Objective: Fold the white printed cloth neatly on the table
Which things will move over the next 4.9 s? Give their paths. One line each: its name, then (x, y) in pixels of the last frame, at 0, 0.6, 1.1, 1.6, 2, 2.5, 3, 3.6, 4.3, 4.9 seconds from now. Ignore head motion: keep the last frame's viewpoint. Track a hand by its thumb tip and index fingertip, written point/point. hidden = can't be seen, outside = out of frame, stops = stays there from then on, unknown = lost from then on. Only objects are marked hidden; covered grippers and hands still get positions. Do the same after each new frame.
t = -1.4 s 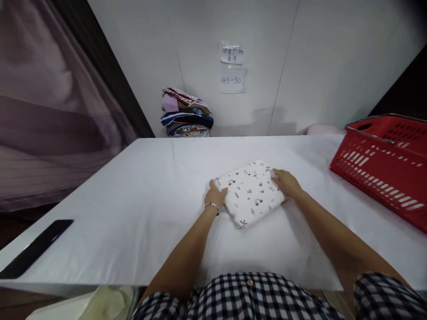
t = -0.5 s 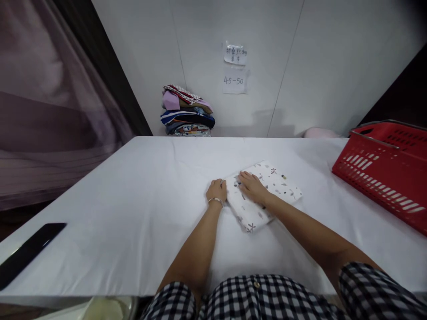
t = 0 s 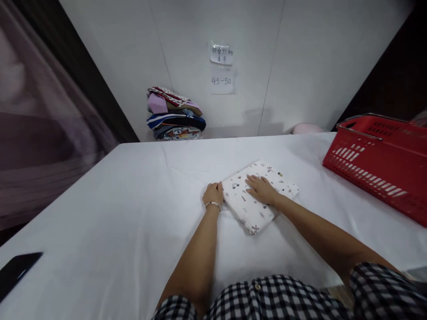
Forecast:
left hand: (220, 183)/(221, 187) (221, 190)/(222, 192) (223, 198)/(224, 202) (225, 196)/(223, 202) (225, 196)/(224, 200) (233, 202)/(229, 213) stops
right hand: (248, 189)/(245, 181) (282, 184)/(280, 176) (240, 192)/(237, 192) (231, 198)/(228, 200) (265, 207)/(261, 201) (267, 189)/(267, 177) (233, 177)/(231, 172) (234, 165)/(229, 161) (231, 166)/(229, 165) (231, 166)/(228, 165)

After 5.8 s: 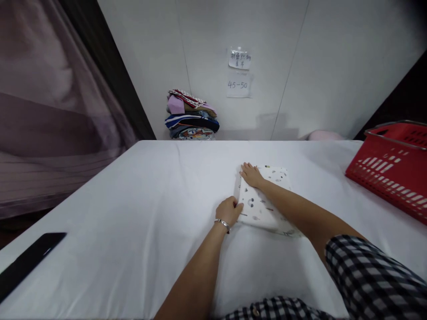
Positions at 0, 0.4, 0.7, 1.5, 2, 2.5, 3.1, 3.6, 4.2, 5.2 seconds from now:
white printed cloth: (265, 197) (267, 193) (267, 195) (267, 191) (264, 188) stops
left hand: (241, 204)/(238, 208) (241, 204)/(237, 208) (240, 203)/(238, 209) (228, 180)/(222, 175) (233, 198)/(230, 197) (244, 202)/(245, 200) (244, 206)/(245, 201) (241, 203)/(244, 202) (237, 204)/(239, 203) (229, 201)/(229, 200)
right hand: (241, 173)/(240, 167) (255, 214)/(248, 201) (290, 219)/(289, 205) (279, 234)/(270, 216) (299, 212)/(288, 203) (277, 203)/(272, 201) (276, 210)/(271, 205) (276, 207)/(270, 204) (295, 211)/(288, 206) (235, 179)/(235, 170)

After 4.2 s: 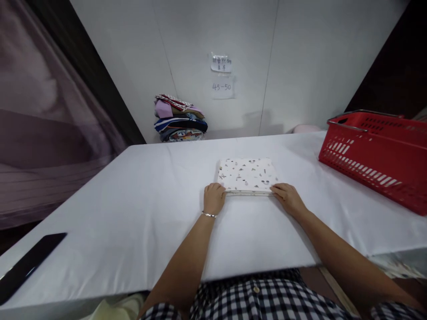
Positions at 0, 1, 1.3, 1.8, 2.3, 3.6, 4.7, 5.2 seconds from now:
white printed cloth: (248, 176) (248, 176) (247, 176) (248, 176) (247, 177) (250, 175) (236, 178) (235, 179)
left hand: (225, 193)/(227, 191) (218, 191)/(218, 190) (218, 191)/(218, 190) (217, 190)/(217, 187) (229, 195)/(228, 192) (219, 171)/(221, 162) (203, 189)/(205, 180) (200, 189)/(205, 182)
right hand: (274, 193)/(269, 189) (222, 172)/(223, 164) (219, 174)/(219, 167) (263, 169)/(264, 164) (265, 166)/(263, 159) (239, 199)/(230, 193) (238, 206)/(235, 202) (236, 205)/(234, 204)

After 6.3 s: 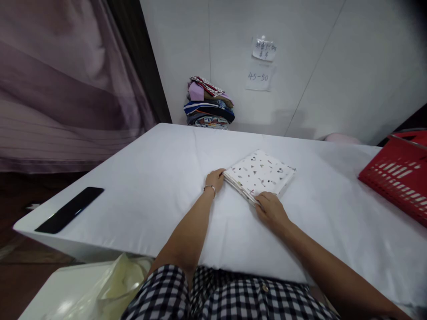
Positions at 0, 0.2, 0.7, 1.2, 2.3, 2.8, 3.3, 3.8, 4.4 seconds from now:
left hand: (222, 175)/(227, 171) (222, 175)/(226, 171) (225, 178)/(231, 170) (226, 177)/(233, 174) (242, 190)/(241, 190) (250, 191)/(250, 183) (252, 189)/(252, 189) (254, 180)/(250, 170) (253, 181)/(250, 170)
right hand: (258, 204)/(254, 201) (258, 205)/(253, 202) (255, 203)/(254, 200) (257, 202)/(253, 199) (287, 208)/(278, 201) (272, 213)/(265, 197) (266, 206)/(263, 190) (265, 175)/(267, 167) (247, 161)/(248, 154)

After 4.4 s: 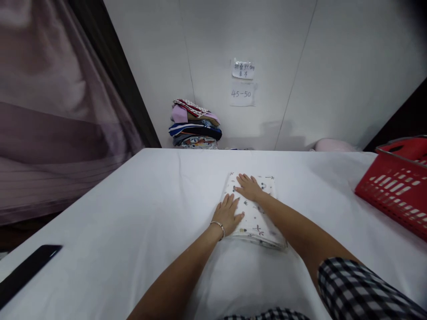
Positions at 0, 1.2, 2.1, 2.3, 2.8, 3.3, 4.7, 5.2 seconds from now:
white printed cloth: (253, 208) (243, 202) (243, 208) stops
left hand: (242, 215)/(238, 200) (236, 232)/(238, 217) (226, 231)/(228, 226) (227, 229)/(229, 224) (228, 232)/(229, 229) (225, 231)/(229, 230) (207, 213)/(204, 219) (207, 205)/(207, 210)
right hand: (234, 188)/(236, 178) (277, 207)/(278, 197) (267, 235)/(261, 229) (267, 233)/(261, 229) (267, 239)/(262, 231) (269, 236)/(262, 233) (278, 243)/(270, 238) (278, 242)/(271, 237)

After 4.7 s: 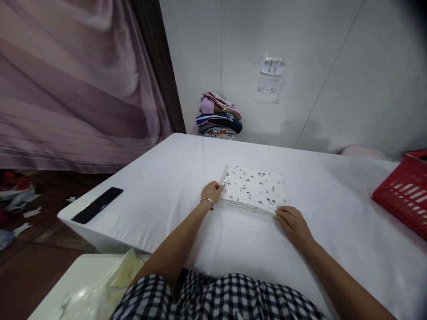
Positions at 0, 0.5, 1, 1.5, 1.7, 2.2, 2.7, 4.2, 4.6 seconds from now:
white printed cloth: (254, 189) (253, 189) (252, 188) (259, 189) stops
left hand: (223, 186)/(220, 190) (224, 181)/(223, 185) (232, 205)/(236, 196) (247, 213)/(248, 210) (234, 191)/(235, 191) (236, 182)/(231, 185) (232, 181)/(229, 185) (227, 174)/(227, 181) unknown
right hand: (280, 217)/(274, 213) (280, 217)/(275, 212) (284, 217)/(276, 210) (302, 206)/(293, 199) (284, 207)/(276, 202) (253, 213)/(248, 208) stops

